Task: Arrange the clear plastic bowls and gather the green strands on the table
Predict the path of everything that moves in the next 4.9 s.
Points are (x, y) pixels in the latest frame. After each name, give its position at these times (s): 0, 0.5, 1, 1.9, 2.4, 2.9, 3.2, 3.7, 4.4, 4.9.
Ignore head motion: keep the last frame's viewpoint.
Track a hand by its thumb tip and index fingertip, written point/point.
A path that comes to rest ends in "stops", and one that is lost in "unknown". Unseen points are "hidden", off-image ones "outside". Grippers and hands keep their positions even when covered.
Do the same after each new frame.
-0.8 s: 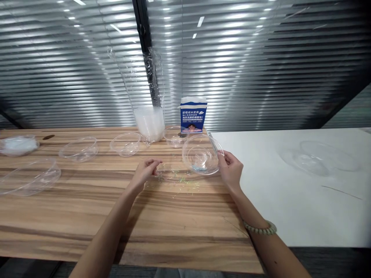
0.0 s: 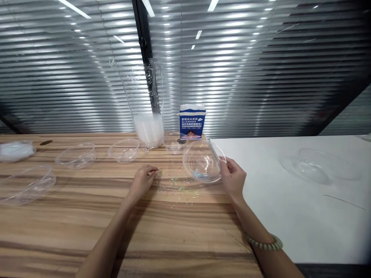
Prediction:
left hand: (159, 172)/(160, 172) (173, 181)/(176, 184) (174, 182)/(177, 185) (176, 186)/(178, 189) (169, 170)/(170, 173) (184, 149)/(186, 150) (179, 166)/(180, 167) (166, 152)/(166, 154) (168, 159)/(169, 160) (174, 158)/(174, 158)

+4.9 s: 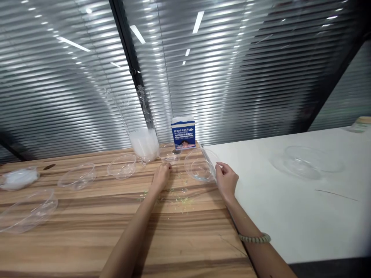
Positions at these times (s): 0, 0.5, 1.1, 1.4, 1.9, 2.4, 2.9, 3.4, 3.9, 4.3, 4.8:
clear plastic bowl: (202, 165) (202, 165) (205, 163) (209, 161) (209, 161) (206, 161) (205, 162) (198, 166) (199, 166) (198, 167) (202, 167)
left hand: (170, 169)/(171, 170) (173, 166)/(175, 166) (199, 161)/(202, 162) (190, 161)/(190, 162) (187, 175)/(188, 176) (185, 180)/(187, 182) (185, 178)/(187, 179) (189, 161)/(190, 160) (181, 184)/(184, 186) (185, 189)/(187, 192) (189, 187)/(191, 189)
right hand: (218, 166)/(215, 164) (219, 165)/(215, 163) (221, 165)/(218, 162) (226, 165)/(224, 162) (226, 165)/(223, 162) (224, 165)/(221, 162) (223, 165)/(220, 162) (215, 166)/(211, 162) (216, 165)/(213, 162) (216, 166)/(213, 163) (218, 166)/(216, 163)

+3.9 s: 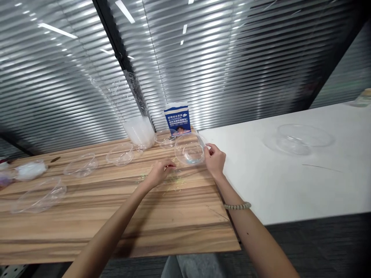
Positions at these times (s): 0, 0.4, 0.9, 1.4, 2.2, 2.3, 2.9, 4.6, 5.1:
clear plastic bowl: (190, 150) (190, 150) (194, 150) (189, 152) (189, 152) (189, 153) (191, 152) (40, 215) (30, 209)
left hand: (174, 167)/(176, 169) (178, 171)/(180, 174) (181, 169)/(183, 171) (192, 159)/(193, 159) (158, 170)/(161, 171) (158, 170)/(161, 172) (144, 167)/(148, 167) (40, 229)/(39, 231) unknown
right hand: (206, 148)/(204, 145) (206, 148)/(204, 146) (209, 148)/(207, 146) (202, 150)/(201, 148) (203, 151)/(202, 149) (202, 151)/(201, 149) (205, 151)/(204, 149) (193, 153)/(190, 155) (192, 154)/(190, 157)

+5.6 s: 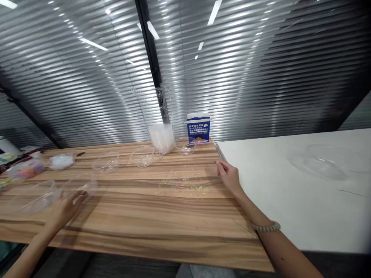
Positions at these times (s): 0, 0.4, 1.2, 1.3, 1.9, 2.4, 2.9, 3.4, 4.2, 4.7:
clear plastic bowl: (132, 176) (180, 168) (215, 160) (215, 160) (215, 161) (216, 161) (217, 163) (214, 163) (205, 163) (212, 161)
small green strands: (184, 185) (184, 185) (184, 185) (179, 178) (183, 180) (182, 178) (179, 178) (179, 175) (176, 182) (175, 182)
right hand: (217, 162)/(213, 164) (213, 164)/(209, 160) (229, 159)/(230, 156) (229, 159)/(231, 156) (230, 159)/(232, 156) (231, 160)/(233, 157) (231, 161)/(232, 157) (228, 160)/(229, 157) (216, 163)/(217, 159) (225, 161)/(227, 158)

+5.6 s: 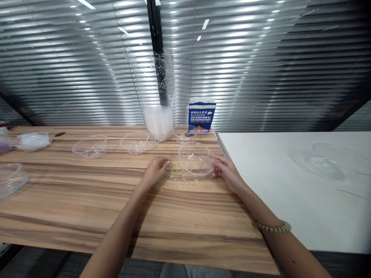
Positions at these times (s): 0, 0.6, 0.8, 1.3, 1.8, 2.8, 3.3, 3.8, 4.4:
clear plastic bowl: (196, 160) (210, 153) (209, 154) (209, 154) (208, 154) (219, 144) (230, 144) (230, 144) (239, 150)
small green strands: (172, 173) (181, 173) (184, 172) (188, 172) (187, 174) (170, 171) stops
left hand: (169, 162)/(171, 162) (181, 174)/(179, 176) (182, 174)/(181, 175) (185, 174)/(186, 176) (181, 174)/(182, 176) (247, 207)/(249, 200) (241, 198)/(245, 203) (214, 172)/(216, 172) (253, 215)/(258, 218)
right hand: (211, 161)/(208, 155) (226, 154)/(226, 151) (226, 154)/(226, 151) (226, 154)/(226, 151) (226, 154)/(225, 150) (242, 148)/(238, 146) (252, 147)/(250, 146) (252, 146)/(249, 145) (262, 148)/(258, 147)

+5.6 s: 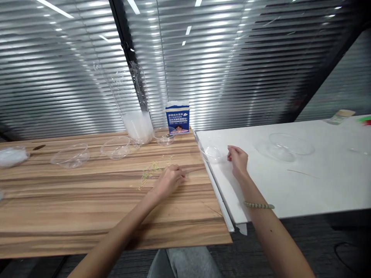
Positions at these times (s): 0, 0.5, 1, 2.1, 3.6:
clear plastic bowl: (213, 150) (212, 149) (174, 161) (191, 149) (185, 155)
small green strands: (151, 173) (151, 173) (151, 173) (158, 171) (161, 170)
left hand: (184, 177)/(184, 179) (184, 180)/(183, 182) (172, 167)/(174, 168) (169, 180)/(171, 181) (168, 145)/(169, 146)
right hand: (228, 147)/(228, 147) (229, 147)/(228, 144) (188, 152)/(186, 148) (206, 146)/(204, 143) (200, 149)/(198, 146)

